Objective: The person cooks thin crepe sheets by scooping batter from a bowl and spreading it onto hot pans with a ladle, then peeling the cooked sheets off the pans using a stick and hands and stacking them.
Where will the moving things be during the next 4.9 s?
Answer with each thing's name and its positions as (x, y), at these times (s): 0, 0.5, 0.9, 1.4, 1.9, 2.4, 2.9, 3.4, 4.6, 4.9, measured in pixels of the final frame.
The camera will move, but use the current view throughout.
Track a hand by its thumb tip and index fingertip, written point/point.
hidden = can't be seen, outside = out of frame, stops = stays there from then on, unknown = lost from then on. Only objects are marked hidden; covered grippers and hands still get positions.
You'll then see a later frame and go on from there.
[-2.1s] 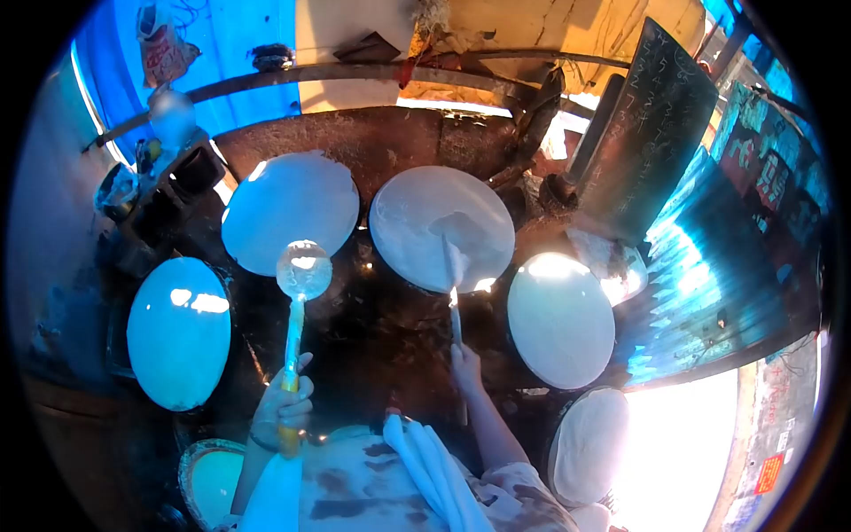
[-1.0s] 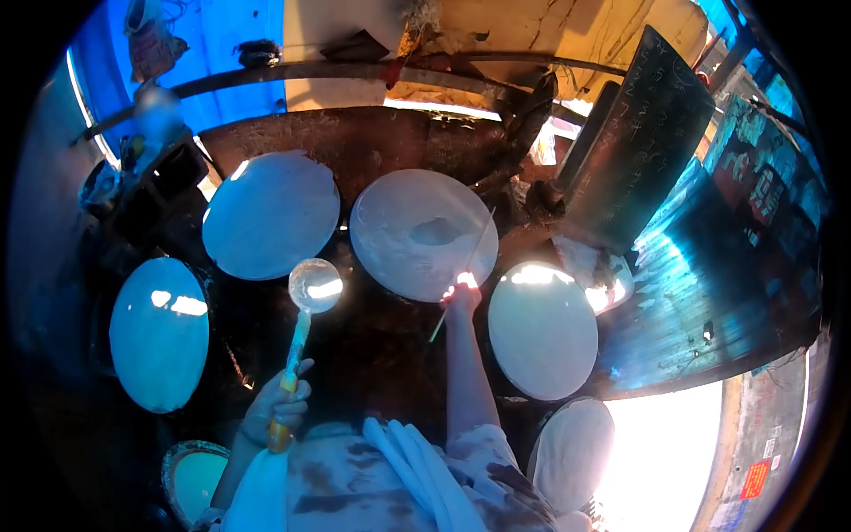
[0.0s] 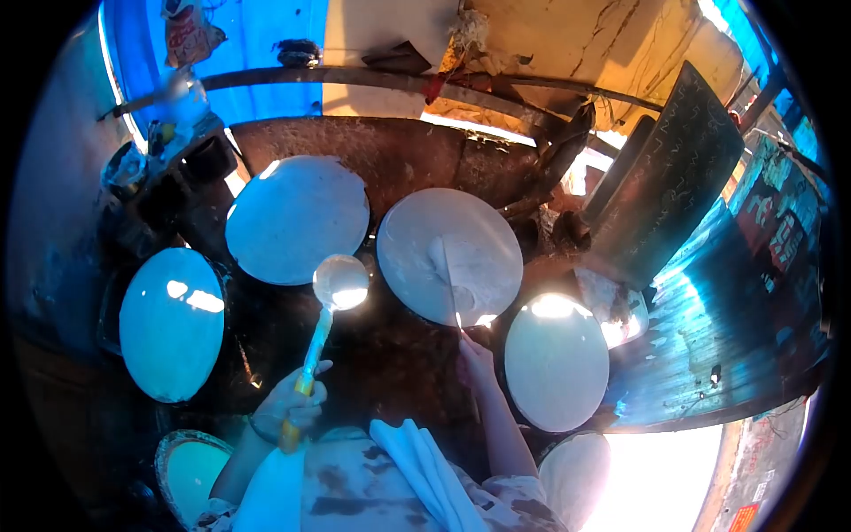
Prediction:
metal ladle with yellow handle: (319, 339) (424, 276) (406, 281) (376, 276) (284, 338) (367, 318) (470, 283) (513, 315) (449, 316) (453, 349)
long flat wooden stick: (459, 323) (461, 337) (426, 303) (468, 283) (384, 329) (460, 368) (484, 341) (502, 357) (549, 413) (556, 452)
left hand: (312, 395)/(327, 356) (436, 310)/(429, 293) (398, 298)/(406, 295) (357, 307)/(380, 303) (279, 359)/(294, 351) (365, 346)/(377, 341) (463, 315)/(462, 306) (503, 341)/(507, 335) (428, 333)/(452, 335) (429, 366)/(451, 367)
right hand: (467, 333)/(462, 334) (454, 362)/(451, 350) (429, 326)/(420, 314) (485, 308)/(489, 292) (386, 374)/(394, 358) (434, 388)/(440, 379) (484, 355)/(483, 345) (500, 372)/(495, 361) (518, 458)/(523, 462) (538, 480)/(540, 482)

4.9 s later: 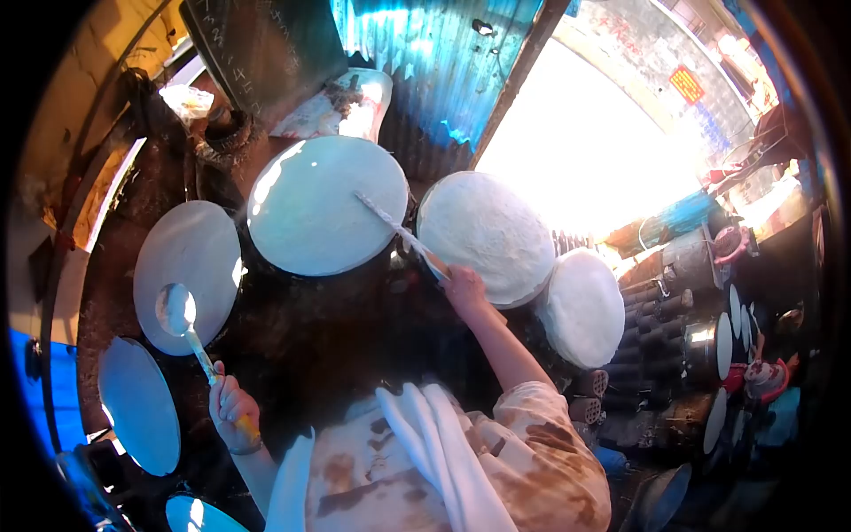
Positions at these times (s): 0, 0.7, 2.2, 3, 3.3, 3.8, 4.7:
metal ladle with yellow handle: (201, 354) (355, 275) outside outside outside outside (540, 254)
long flat wooden stick: (419, 249) (672, 290) (317, 446) outside outside (298, 502) (545, 290)
thin round cooked crepe sheet: (484, 238) (597, 259) hidden hidden hidden (585, 306) (585, 306)
left hand: (213, 380)/(215, 364) (350, 295)/(368, 275) outside outside outside outside (539, 273)/(537, 251)
right hand: (443, 281)/(448, 278) (650, 288)/(647, 290) (373, 449)/(370, 448) outside outside (359, 490)/(340, 485) (537, 310)/(536, 308)

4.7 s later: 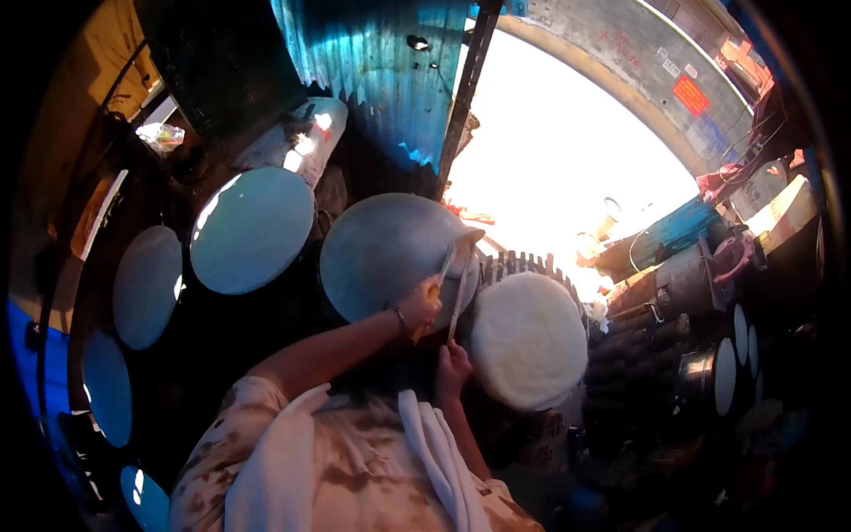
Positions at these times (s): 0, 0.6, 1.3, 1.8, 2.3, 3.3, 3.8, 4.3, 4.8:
metal ladle with yellow handle: (440, 277) (385, 224) (313, 300) (271, 296) (224, 306) (233, 285) (220, 290) (241, 292) (211, 351)
long flat wooden stick: (456, 317) (435, 318) (455, 286) (418, 274) (411, 287) (393, 281) (403, 293) (409, 319) (356, 317)
left hand: (436, 298)/(440, 273) (370, 256)/(376, 236) (305, 356)/(302, 334) (277, 360)/(276, 330) (225, 344)/(236, 327) (243, 345)/(249, 321) (220, 349)/(236, 328) (244, 351)/(257, 318) (222, 400)/(227, 368)
right hand: (443, 339)/(445, 336) (428, 303)/(427, 304) (440, 297)/(439, 296) (418, 280)/(420, 277) (439, 286)/(437, 282) (418, 297)/(413, 291) (450, 303)/(443, 301) (456, 326)/(449, 318) (373, 339)/(370, 330)

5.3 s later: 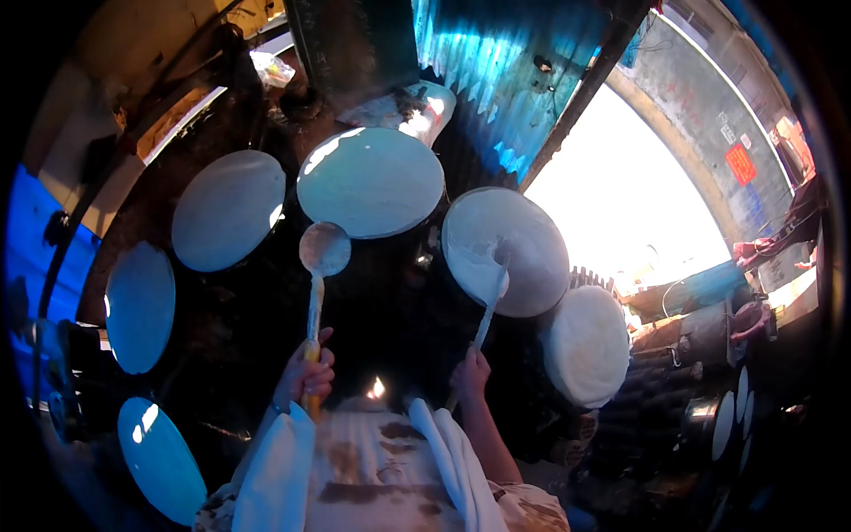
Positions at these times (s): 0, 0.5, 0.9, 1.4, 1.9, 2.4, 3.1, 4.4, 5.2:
metal ladle with yellow handle: (315, 309) (340, 305) (379, 294) (399, 278) (404, 290) (394, 294) (468, 240) (413, 246) (489, 204)
long flat wooden stick: (484, 326) (507, 341) (515, 344) (535, 300) (470, 307) (519, 324) (517, 310) (483, 295) (516, 305)
left hand: (320, 360)/(326, 330) (335, 351)/(345, 324) (365, 330)/(378, 306) (384, 317)/(396, 299) (395, 322)/(407, 304) (387, 341)/(397, 316) (451, 277)/(459, 252) (380, 273)/(404, 272) (487, 243)/(490, 235)
right hand: (473, 345)/(466, 348) (502, 347)/(495, 349) (518, 351)/(511, 355) (551, 308)/(552, 306) (503, 314)/(506, 305) (533, 309)/(533, 304) (538, 303)/(531, 300) (524, 316)/(525, 300) (548, 297)/(546, 291)

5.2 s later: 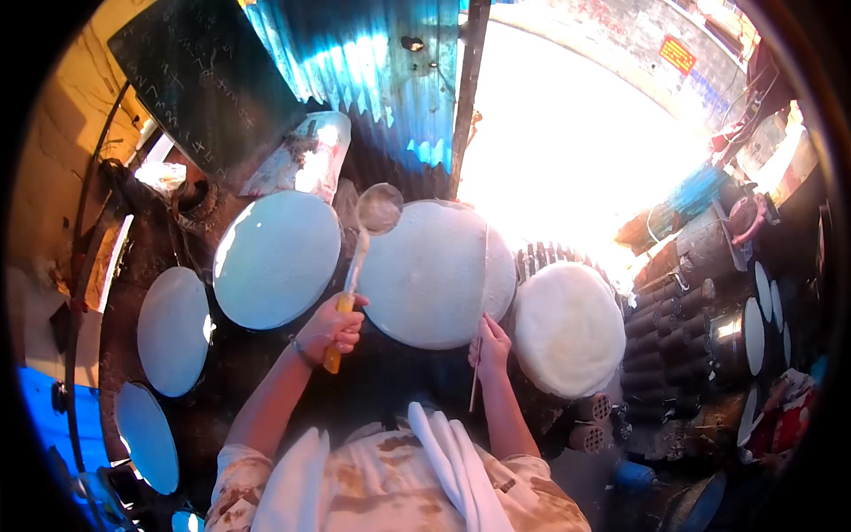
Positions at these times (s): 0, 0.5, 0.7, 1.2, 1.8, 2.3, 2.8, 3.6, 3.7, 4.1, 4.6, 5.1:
metal ladle with yellow handle: (355, 269) (450, 232) (421, 225) (399, 235) (222, 301) outside outside outside stops
long flat wooden stick: (481, 313) (488, 290) (461, 280) (432, 280) (396, 299) (209, 464) outside outside stops
left hand: (372, 310)/(376, 297) (428, 263)/(427, 250) (417, 258)/(412, 248) (400, 244)/(402, 239) (242, 323)/(255, 314) outside outside outside outside outside outside unknown
right hand: (487, 319)/(486, 310) (489, 286)/(487, 280) (468, 276)/(465, 273) (434, 274)/(423, 272) (423, 316)/(415, 313) (244, 484)/(227, 477) outside (117, 522)/(109, 517) unknown

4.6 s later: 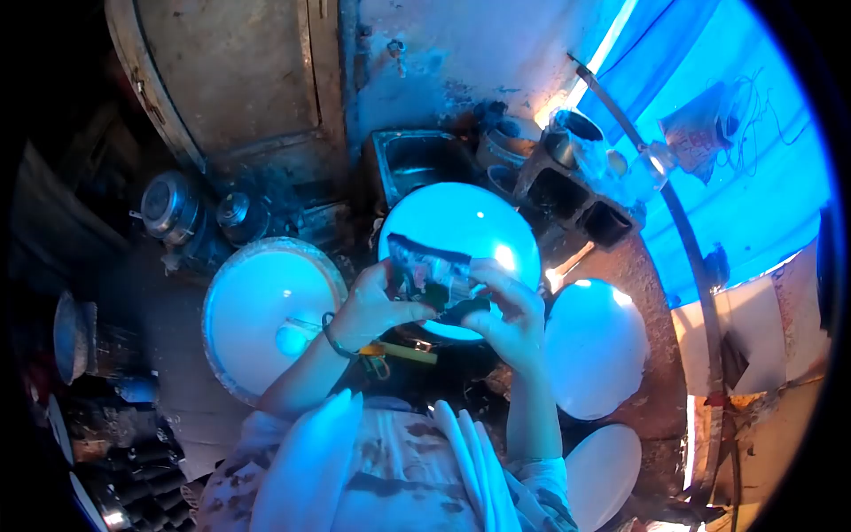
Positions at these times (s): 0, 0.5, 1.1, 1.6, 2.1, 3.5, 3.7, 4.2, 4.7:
blue printed plastic packet: (432, 277) (309, 380) (263, 473) (343, 522) (519, 500) hidden hidden hidden hidden
left hand: (429, 308)/(428, 264) (344, 368)/(342, 332) (227, 431)/(308, 418) (342, 508)/(350, 518) outside (314, 388)/(306, 385) (316, 388)/(309, 383) (316, 406)/(319, 401) (380, 416)/(384, 415)
right hand: (461, 318)/(470, 273) (387, 379)/(373, 344) (346, 461)/(333, 417) (394, 522)/(383, 524) (498, 515)/(521, 519) (605, 174)/(612, 178) (619, 181)/(623, 183) (510, 382)/(512, 376) (380, 478)/(382, 476)

